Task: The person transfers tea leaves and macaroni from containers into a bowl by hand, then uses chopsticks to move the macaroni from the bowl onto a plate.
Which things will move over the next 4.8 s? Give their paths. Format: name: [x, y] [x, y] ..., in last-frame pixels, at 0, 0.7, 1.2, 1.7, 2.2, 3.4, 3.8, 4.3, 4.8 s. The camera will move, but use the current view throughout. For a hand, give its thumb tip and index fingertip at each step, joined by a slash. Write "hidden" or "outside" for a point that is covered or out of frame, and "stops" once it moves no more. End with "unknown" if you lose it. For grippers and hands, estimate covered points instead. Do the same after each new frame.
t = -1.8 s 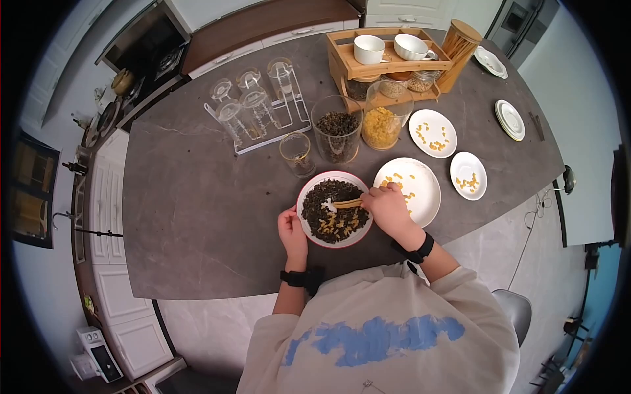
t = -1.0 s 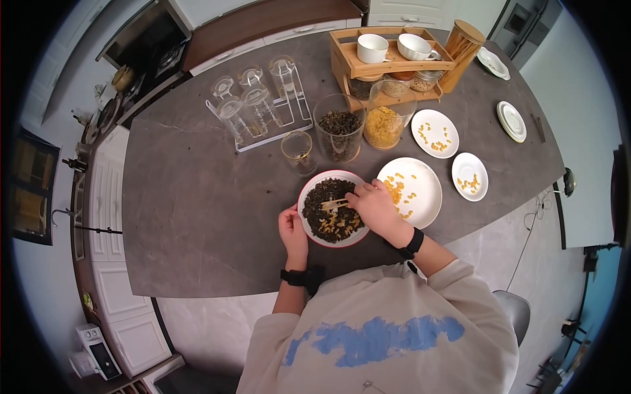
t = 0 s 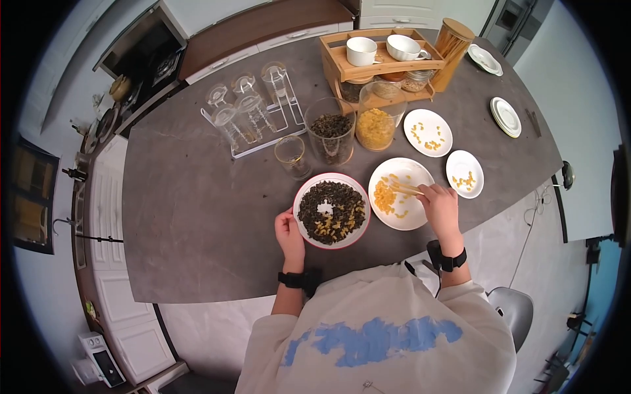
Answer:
wooden tongs: [406, 188] [356, 215] [331, 218] [335, 217] [343, 216] [327, 217] [334, 212] [326, 218] [324, 220]
right hand: [420, 197]/[420, 189] [376, 215]/[375, 209] [349, 221]/[347, 212] [355, 218]/[354, 212] [362, 219]/[359, 209] [346, 216]/[346, 213] [351, 214]/[349, 206] [344, 220]/[341, 211] [341, 222]/[339, 214]

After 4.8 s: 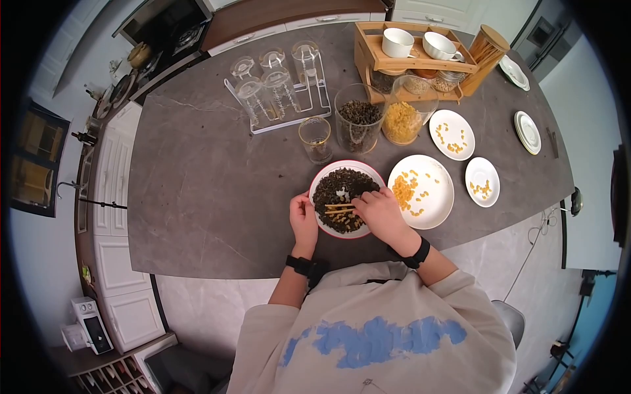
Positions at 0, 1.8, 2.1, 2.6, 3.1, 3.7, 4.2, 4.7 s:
wooden tongs: [340, 208] [429, 195] [408, 194] [385, 200] [363, 193] [365, 204] stops
right hand: [358, 212]/[357, 204] [439, 205]/[441, 198] [419, 205]/[420, 195] [402, 208]/[402, 199] [381, 200]/[381, 193] [385, 210]/[383, 200] [382, 207]/[381, 201] [383, 204]/[382, 203]

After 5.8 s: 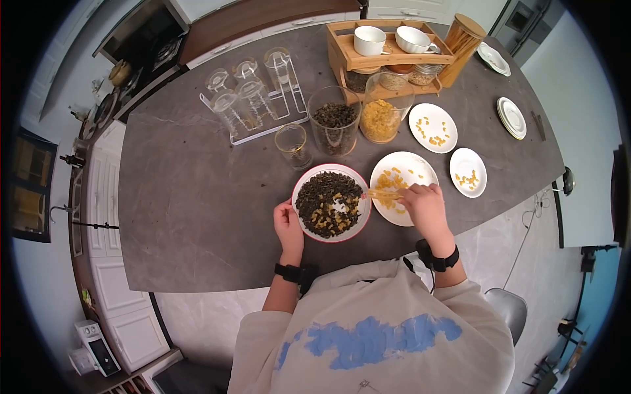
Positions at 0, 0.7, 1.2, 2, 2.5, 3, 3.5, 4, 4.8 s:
wooden tongs: [384, 194] [402, 194] [362, 200] [349, 197] [349, 198] [376, 188] [401, 189] [368, 191] [339, 203]
right hand: [402, 202]/[403, 194] [416, 203]/[417, 195] [380, 207]/[382, 198] [368, 200]/[368, 195] [368, 201]/[369, 197] [394, 199]/[395, 189] [414, 197]/[416, 191] [388, 200]/[387, 189] [359, 206]/[356, 198]

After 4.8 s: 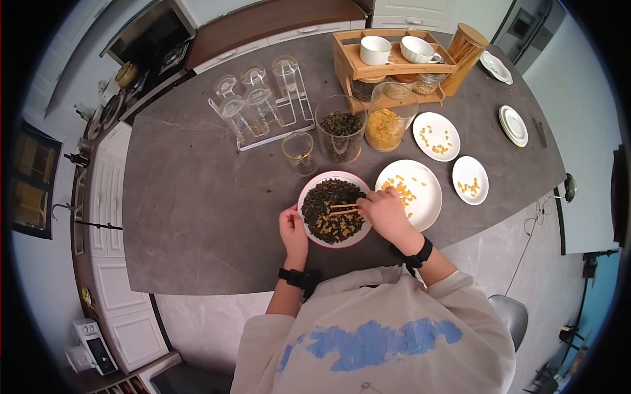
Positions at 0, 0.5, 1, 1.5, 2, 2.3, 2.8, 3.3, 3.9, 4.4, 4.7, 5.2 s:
wooden tongs: [344, 209] [340, 205] [341, 203] [346, 209] [340, 203] [337, 205] [337, 210] [336, 208] [345, 208] [371, 202] [395, 199] [400, 195]
right hand: [363, 213]/[361, 204] [358, 208]/[358, 200] [357, 206]/[359, 201] [363, 213]/[362, 206] [356, 208]/[358, 203] [352, 211]/[354, 205] [351, 215]/[357, 214] [351, 214]/[355, 212] [361, 215]/[363, 210] [388, 211]/[390, 205] [407, 210]/[410, 203] [411, 205]/[414, 198]

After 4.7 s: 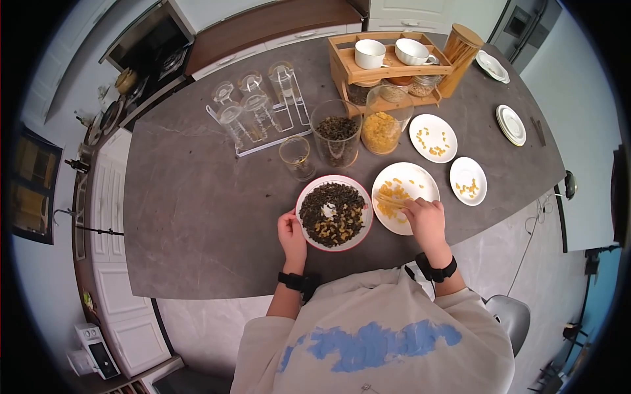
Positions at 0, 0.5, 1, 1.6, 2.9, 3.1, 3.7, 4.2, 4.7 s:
wooden tongs: [392, 202] [397, 198] [392, 194] [381, 192] [367, 196] [390, 181] [394, 188] [344, 222] [339, 223]
right hand: [405, 212]/[407, 206] [408, 207]/[411, 201] [404, 204]/[408, 198] [390, 203]/[395, 196] [371, 205]/[379, 195] [394, 194]/[402, 185] [401, 199]/[407, 194] [358, 228]/[359, 218] [356, 226]/[357, 221]

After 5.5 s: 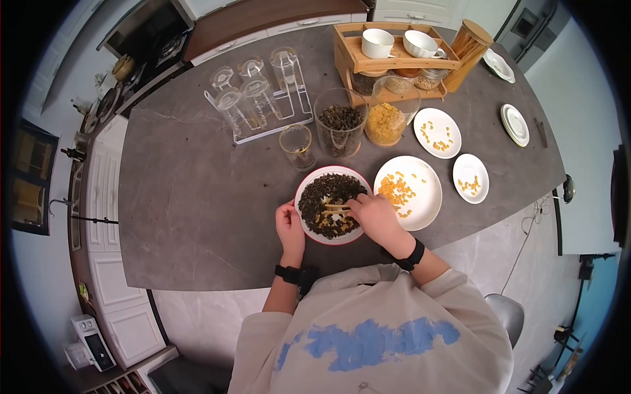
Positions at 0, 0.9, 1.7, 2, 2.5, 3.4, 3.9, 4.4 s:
right hand: [352, 215]/[352, 206] [352, 208]/[353, 201] [354, 212]/[358, 206] [355, 208]/[356, 201] [349, 200]/[354, 198] [354, 204]/[354, 199] [352, 201]/[351, 196] [350, 199]/[351, 197]

